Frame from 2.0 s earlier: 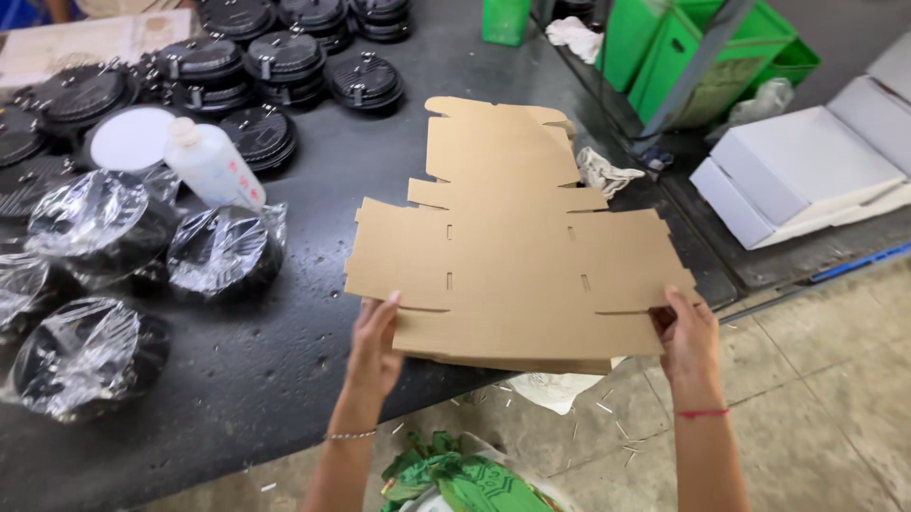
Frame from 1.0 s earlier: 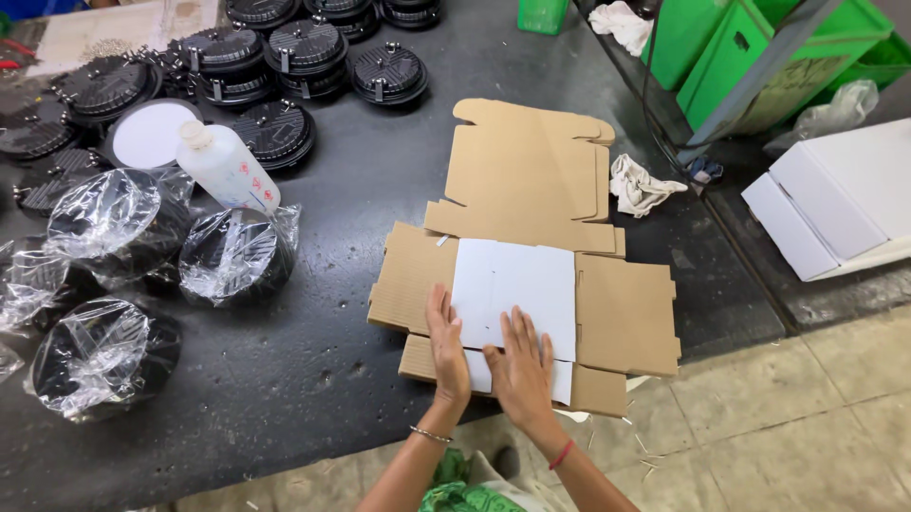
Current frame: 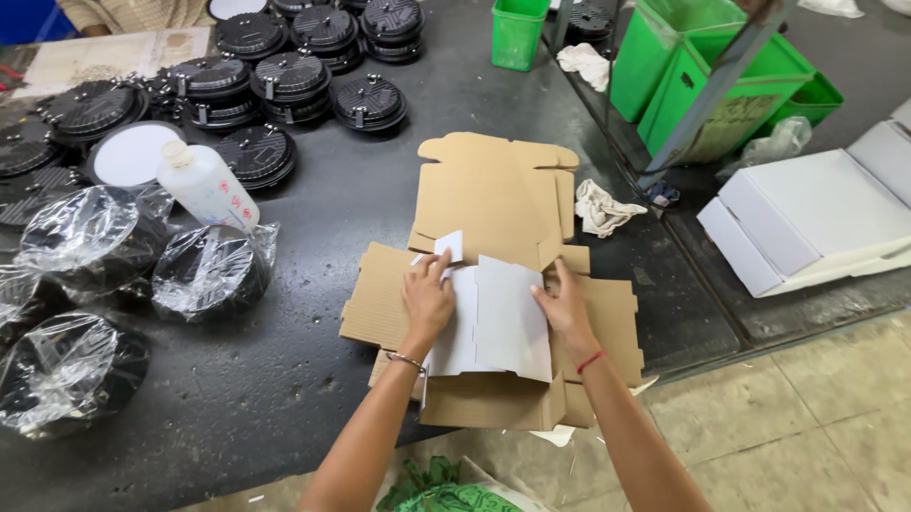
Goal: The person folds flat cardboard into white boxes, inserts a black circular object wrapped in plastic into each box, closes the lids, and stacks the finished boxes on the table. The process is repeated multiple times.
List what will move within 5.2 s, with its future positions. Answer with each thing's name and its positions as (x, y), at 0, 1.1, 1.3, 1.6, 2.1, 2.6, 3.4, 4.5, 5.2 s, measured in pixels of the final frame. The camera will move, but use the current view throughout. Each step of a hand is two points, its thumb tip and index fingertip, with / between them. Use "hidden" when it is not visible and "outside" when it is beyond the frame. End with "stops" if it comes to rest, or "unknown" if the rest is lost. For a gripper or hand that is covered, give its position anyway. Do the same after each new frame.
white and brown cardboard box: (488, 284) (488, 292) (488, 296) (489, 297) (493, 282) (495, 281) (507, 287) (508, 291) (553, 289)
left hand: (447, 277)/(450, 246) (314, 337)/(334, 340) (457, 460)/(443, 420) (459, 422)/(456, 377) (351, 346)/(351, 320) (427, 214)/(454, 224) (435, 281)/(434, 257) (447, 284)/(425, 256) (498, 360)/(513, 326)
right hand: (525, 279)/(551, 245) (655, 337)/(625, 337) (552, 440)/(551, 419) (520, 443)/(526, 412) (531, 387)/(510, 369) (526, 387)/(508, 371) (473, 391)/(453, 370) (434, 372)/(447, 336) (506, 369)/(531, 355)

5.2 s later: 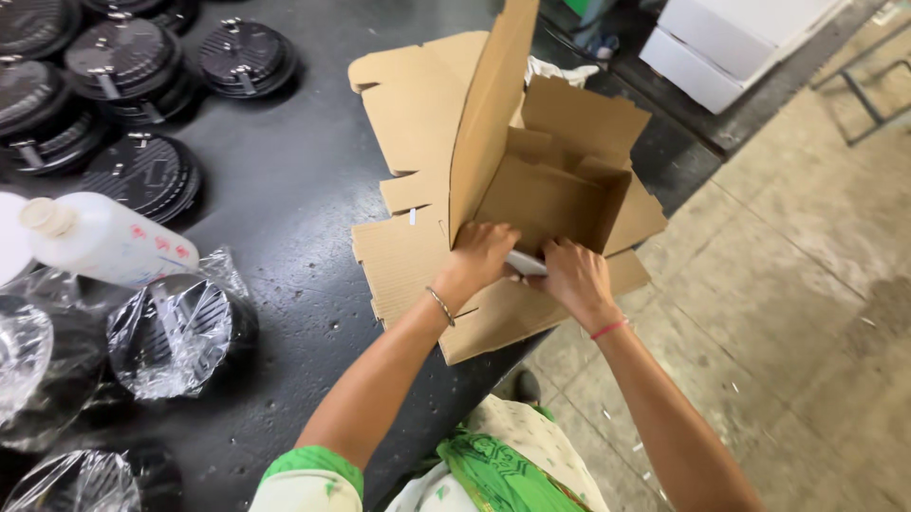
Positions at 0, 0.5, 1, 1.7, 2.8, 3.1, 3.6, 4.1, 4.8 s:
white and brown cardboard box: (541, 185) (528, 186) (520, 209) (571, 190) (555, 186) (550, 186) (544, 190) (554, 181) (539, 196)
left hand: (516, 275)/(517, 238) (529, 279)/(517, 248) (422, 182)/(432, 152) (495, 266)/(499, 265) (507, 267)/(489, 248) (501, 266)/(480, 218) (531, 283)/(511, 267) (533, 280)/(510, 277) (495, 278)/(493, 275)
right hand: (531, 279)/(547, 256) (533, 283)/(559, 272) (616, 225)/(582, 201) (605, 272)/(590, 270) (575, 228)/(545, 220) (551, 224)/(523, 212) (542, 285)/(530, 249) (536, 275)/(537, 257) (547, 253)/(531, 251)

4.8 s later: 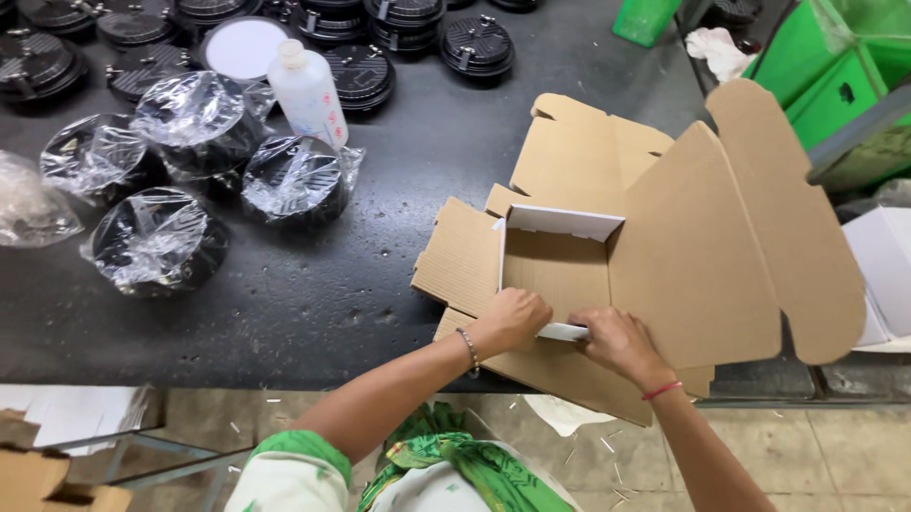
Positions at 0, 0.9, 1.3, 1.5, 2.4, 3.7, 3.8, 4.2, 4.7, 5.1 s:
white and brown cardboard box: (598, 263) (517, 235) (560, 220) (560, 220) (594, 246) (579, 284) (599, 266) (612, 176) (592, 161) (584, 147)
black round object wrapped in plastic: (299, 181) (309, 184) (402, 249) (564, 321) (545, 286) hidden hidden hidden hidden hidden
left hand: (526, 327)/(527, 324) (318, 171)/(288, 156) (383, 228)/(380, 220) (542, 290)/(548, 261) (502, 173)/(488, 151) (482, 347)/(488, 281) (486, 298)/(484, 237) (530, 166)/(520, 148) (556, 106)/(542, 123) (553, 117)/(544, 125)
right hand: (584, 340)/(572, 329) (643, 340)/(632, 323) (673, 372)/(663, 355) (675, 368)/(663, 353) (642, 198)/(666, 191) (611, 371)/(613, 309) (623, 334)/(628, 283) (664, 206)/(677, 183) (695, 163)/(692, 174) (689, 177)/(696, 189)

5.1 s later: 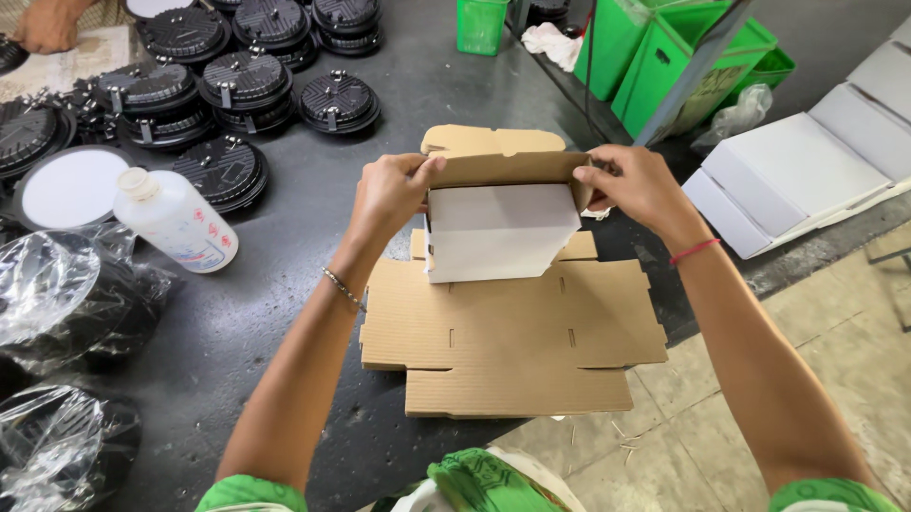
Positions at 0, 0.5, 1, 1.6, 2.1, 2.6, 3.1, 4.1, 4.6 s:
white and brown cardboard box: (501, 220) (489, 197) (507, 197) (537, 219) (533, 185) (535, 192) (522, 190) (528, 181) (524, 190)
left hand: (442, 159)/(436, 166) (433, 171)/(429, 172) (440, 195)/(439, 190) (497, 189)/(485, 194) (499, 205)/(493, 205) (487, 189)/(475, 157) (462, 260)/(450, 193) (464, 261)/(450, 191) (468, 265)/(454, 195)
right hand: (580, 171)/(588, 177) (574, 174)/(579, 171) (579, 199)/(586, 181) (581, 110)/(555, 145) (535, 156)/(520, 192) (559, 175)/(562, 164) (579, 179)/(576, 170) (578, 209)/(580, 172) (580, 230)/(581, 188)

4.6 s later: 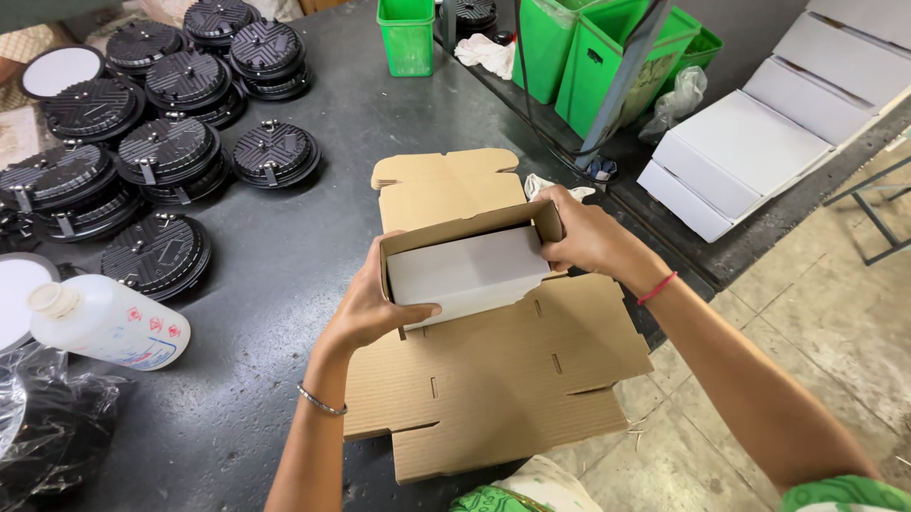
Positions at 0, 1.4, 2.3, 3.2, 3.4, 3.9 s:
left hand: (437, 310)/(410, 238) (439, 314)/(412, 246) (395, 243)/(386, 228) (407, 327)/(381, 261) (395, 317)/(394, 287) (451, 239)/(426, 229)
right hand: (545, 251)/(539, 206) (545, 227)/(559, 214) (550, 224)/(569, 215) (537, 275)/(533, 210) (541, 273)/(534, 233) (481, 196)/(479, 192)

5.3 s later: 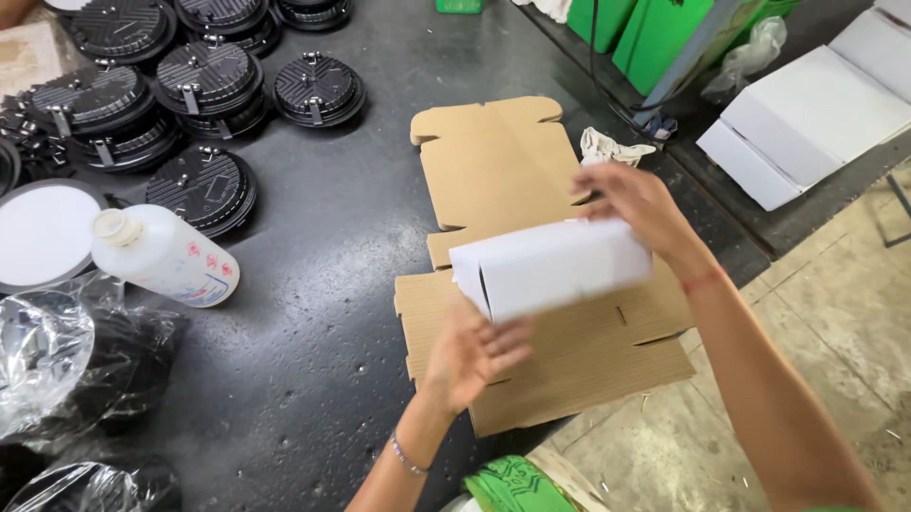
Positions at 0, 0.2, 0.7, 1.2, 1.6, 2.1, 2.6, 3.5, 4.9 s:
white and brown cardboard box: (548, 270) (559, 331) (640, 330) (852, 195) (817, 84) (839, 76) (838, 92) stops
flat cardboard box blank: (505, 210) (505, 210) (505, 210) (505, 210) (505, 210) (505, 210) (505, 210) (505, 210) (531, 261)
left hand: (456, 306)/(508, 311) (491, 327)/(480, 318) (575, 307)/(545, 283) (742, 173)/(715, 171) (743, 85)/(678, 87) (766, 75)/(693, 84) (493, 289)/(438, 280) (440, 399)/(409, 381) (429, 401)/(435, 374)
right hand: (606, 174)/(581, 181) (645, 262)/(606, 271) (694, 294)/(658, 297) outside/(902, 178) (858, 273)/(830, 262) (791, 305)/(761, 299) (695, 290)/(683, 270) (412, 384)/(393, 389) (668, 294)/(652, 276)

